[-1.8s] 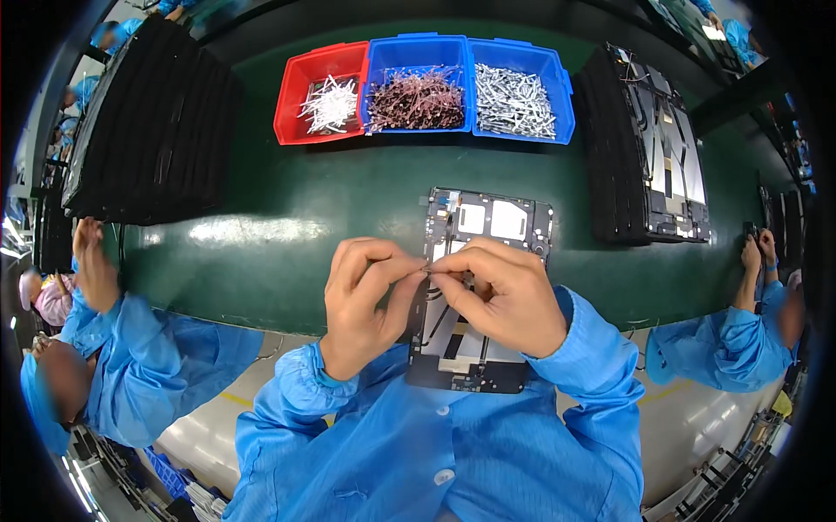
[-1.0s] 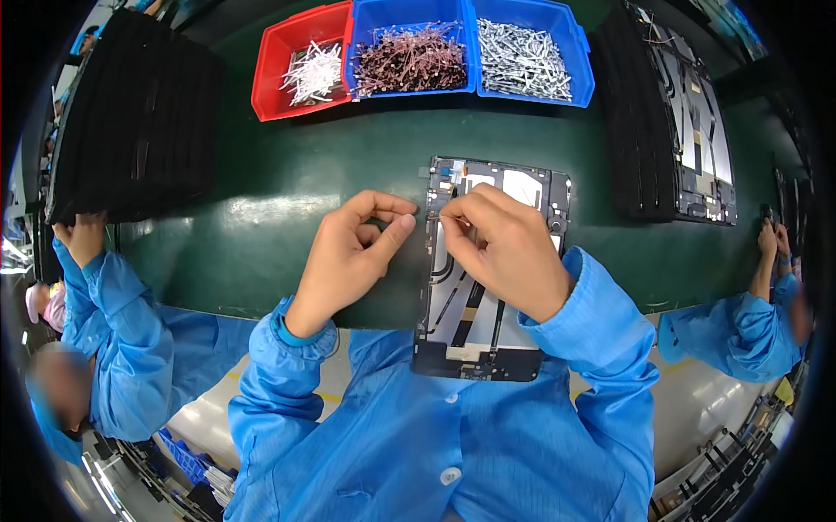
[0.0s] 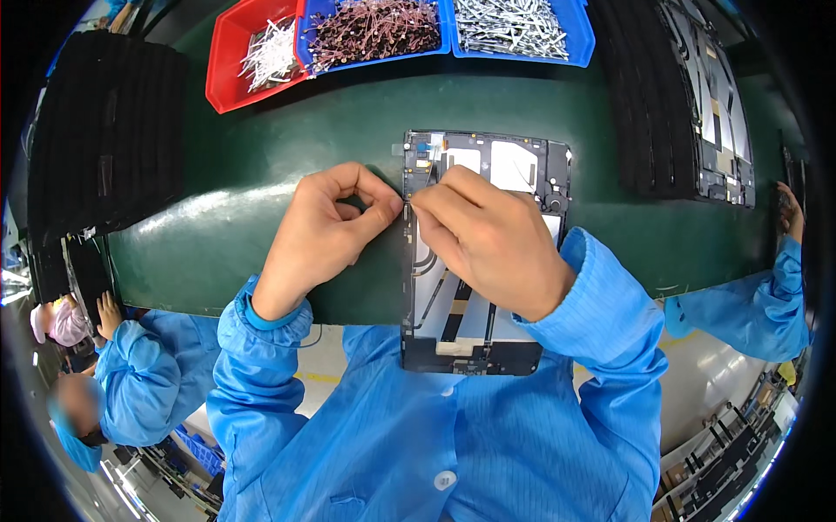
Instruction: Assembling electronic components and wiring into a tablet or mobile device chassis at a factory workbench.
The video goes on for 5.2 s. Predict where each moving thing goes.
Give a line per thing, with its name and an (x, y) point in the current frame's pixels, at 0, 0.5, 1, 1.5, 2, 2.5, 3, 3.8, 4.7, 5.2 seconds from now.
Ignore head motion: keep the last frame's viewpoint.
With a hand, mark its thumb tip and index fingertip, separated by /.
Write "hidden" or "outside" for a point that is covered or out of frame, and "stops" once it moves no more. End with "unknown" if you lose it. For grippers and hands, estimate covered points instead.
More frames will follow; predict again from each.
black tablet chassis with silver panels: (483, 251) (483, 251) (483, 251) (483, 251) (483, 251) (483, 251) (483, 251) (483, 251) (373, 201) (353, 155)
small white button strip: hidden hidden hidden hidden (486, 10) (434, 174) (430, 192) (532, 207) (594, 251) (283, 501)
left hand: (391, 206)/(388, 207) (390, 208)/(387, 208) (407, 202)/(397, 194) (404, 198)/(390, 196) (392, 182)/(380, 186) (419, 182)/(417, 171) (406, 184)/(411, 185) (268, 96)/(263, 87) (370, 297)/(363, 262) (366, 246)/(286, 169)
right hand: (430, 219)/(430, 209) (426, 227)/(442, 219) (449, 212)/(461, 205) (506, 32)/(503, 28) (488, 29)/(489, 28) (449, 174)/(440, 184) (443, 196)/(442, 190) (541, 195)/(542, 194) (592, 265)/(604, 234) outside/(339, 492)

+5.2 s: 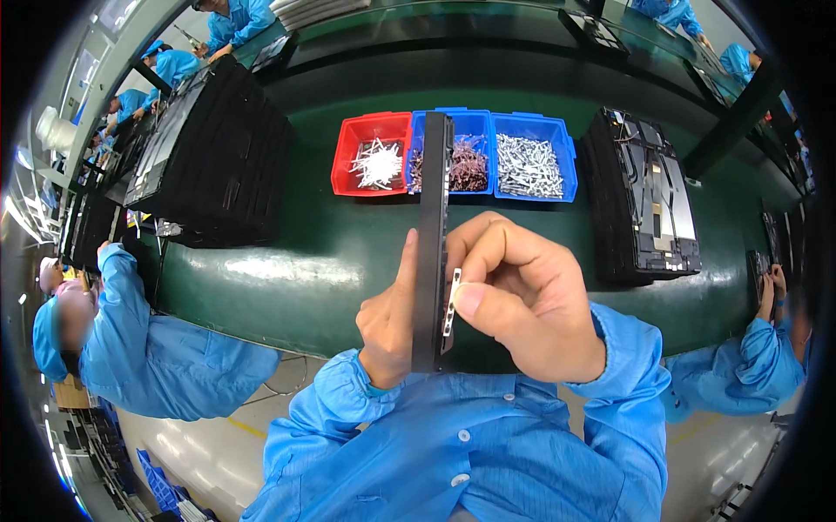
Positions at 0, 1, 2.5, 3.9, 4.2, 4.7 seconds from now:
black tablet chassis with silver panels: (432, 245) (439, 243) (451, 247) (665, 189) (663, 186) (655, 188)
small white button strip: (452, 301) (456, 300) (480, 302) hidden hidden hidden
left hand: (436, 295)/(414, 238) (443, 291)/(415, 236) (462, 287)/(428, 237) (639, 230)/(609, 191) (651, 227)/(611, 182) (647, 268)/(640, 193)
right hand: (466, 301)/(472, 297) (465, 301)/(474, 301) (484, 290)/(487, 259) (711, 228)/(705, 205) (698, 216)/(695, 201) (690, 220)/(686, 210)

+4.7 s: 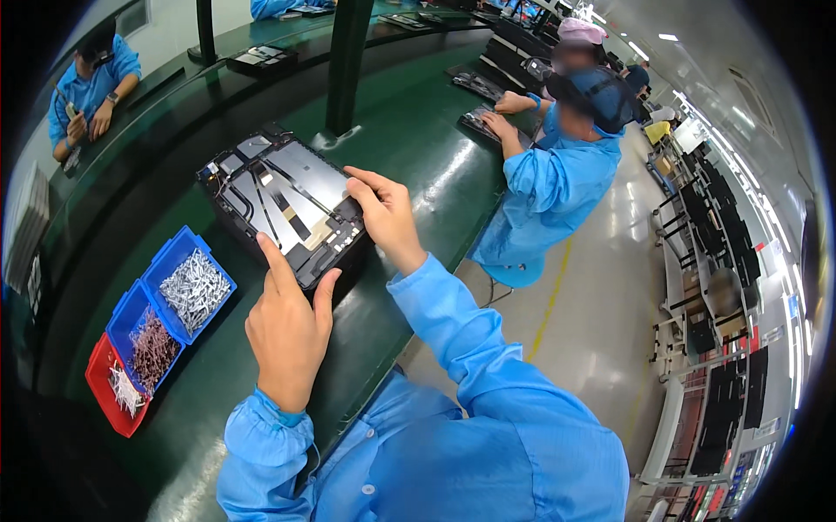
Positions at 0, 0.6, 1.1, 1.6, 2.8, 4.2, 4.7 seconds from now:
left hand: (330, 275)/(262, 233) (303, 318)/(248, 279) (321, 338)/(311, 333) (308, 349)/(304, 345) unknown
right hand: (348, 182)/(344, 173) (410, 178)/(370, 184) (429, 144)/(412, 144) (373, 159)/(345, 168) (379, 175)/(364, 173) (380, 181)/(360, 180) (374, 183)/(360, 182)

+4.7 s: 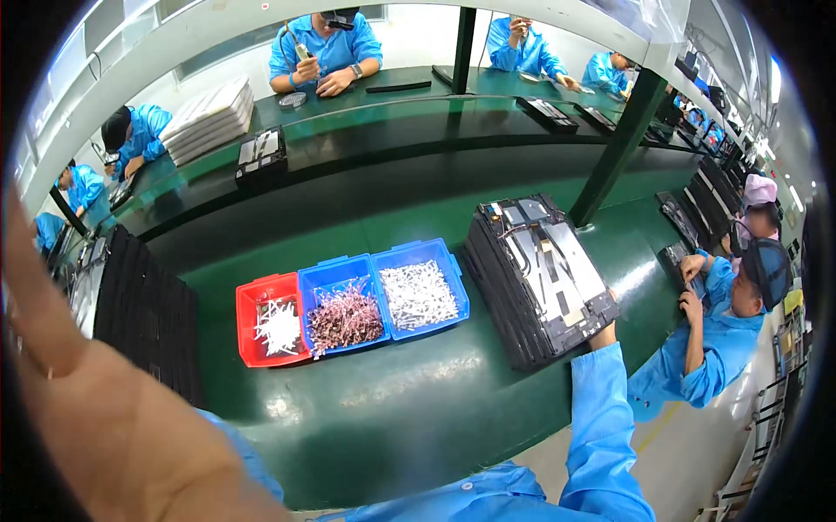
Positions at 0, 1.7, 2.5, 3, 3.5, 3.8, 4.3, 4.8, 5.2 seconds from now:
small dark flex strip with pink tab: hidden hidden hidden hidden (317, 292) (374, 357) (392, 394) stops
left hand: (250, 415)/(100, 294) (326, 335)/(324, 323) (322, 314)/(314, 310) (325, 301)/(316, 300) (317, 299)/(314, 296) (366, 364)/(367, 356) (386, 405)/(388, 397) stops

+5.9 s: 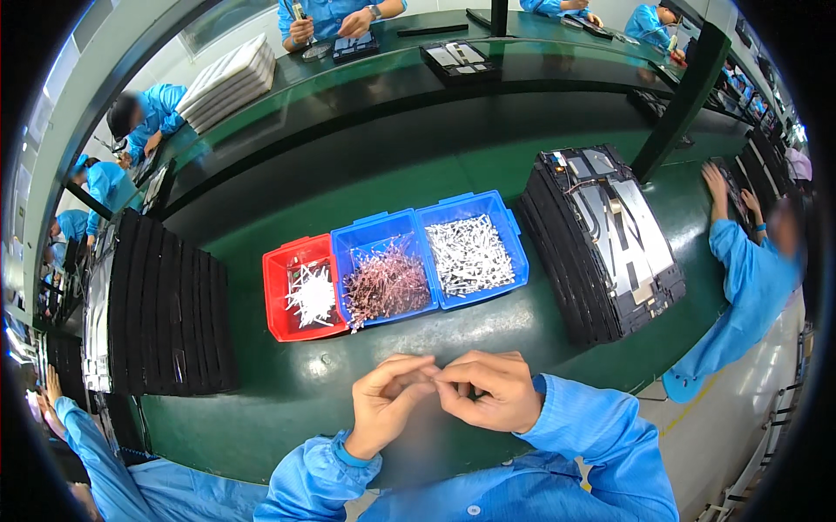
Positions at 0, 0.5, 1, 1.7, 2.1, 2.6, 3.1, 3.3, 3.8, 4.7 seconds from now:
black tablet chassis with silver panels: (614, 235) (614, 235) (614, 235) (614, 235) (614, 235) (614, 235) (614, 235) (614, 235) (603, 230) (585, 236)
small dark flex strip with pink tab: (435, 377) (434, 379) (417, 365) (436, 362) (437, 361) (439, 362) (435, 362) (443, 362) (448, 363) (449, 366)
left hand: (430, 386)/(430, 362) (426, 382)/(428, 374) (397, 367)/(399, 365) (420, 359)/(417, 360) (419, 360)/(417, 360) (419, 360)/(417, 360) (416, 362)/(414, 360) (423, 361)/(421, 359) (427, 362)/(427, 361) (430, 365)/(427, 364)
right hand: (442, 382)/(442, 377) (440, 384)/(442, 378) (440, 369)/(443, 362) (490, 337)/(493, 330) (497, 327)/(495, 324) (494, 328)/(492, 326) (543, 385)/(550, 374) (754, 283)/(736, 267) (648, 211)/(622, 208) (638, 206)/(609, 206)

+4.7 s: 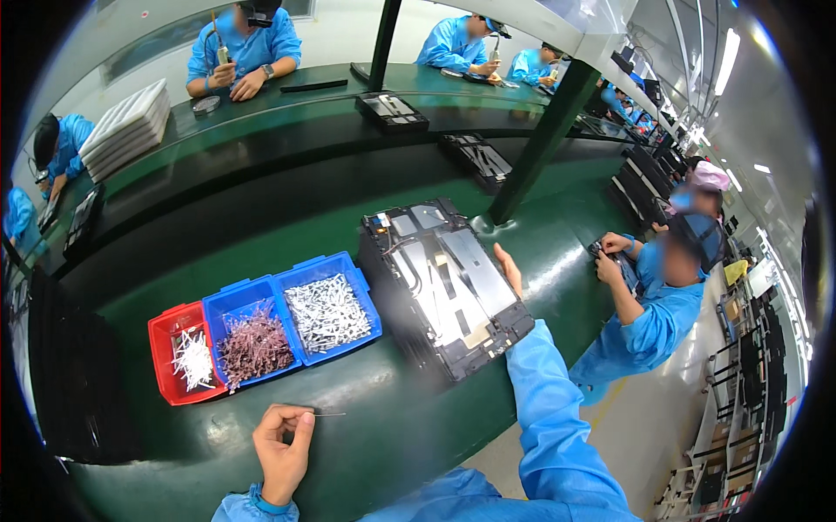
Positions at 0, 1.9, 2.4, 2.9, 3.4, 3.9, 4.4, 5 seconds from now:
black tablet chassis with silver panels: (448, 281) (483, 265) (379, 446) (351, 458) (343, 463) stops
small dark flex strip with pink tab: (328, 415) (272, 412) (260, 461) (328, 469) (300, 460) (297, 469) (287, 455) (289, 457)
left hand: (310, 416)/(308, 416) (254, 419)/(257, 416) (242, 470)/(245, 468) (328, 476)/(321, 470) (296, 472)/(291, 465) (294, 474)/(288, 468) (280, 462)/(277, 456) (284, 460)/(281, 460)
right hand: (499, 245)/(470, 249) (621, 287)/(589, 269) outside/(422, 507) (379, 436)/(383, 389) (354, 453)/(352, 411) (313, 476)/(305, 468) (305, 457)/(303, 451) (305, 461)/(305, 454)

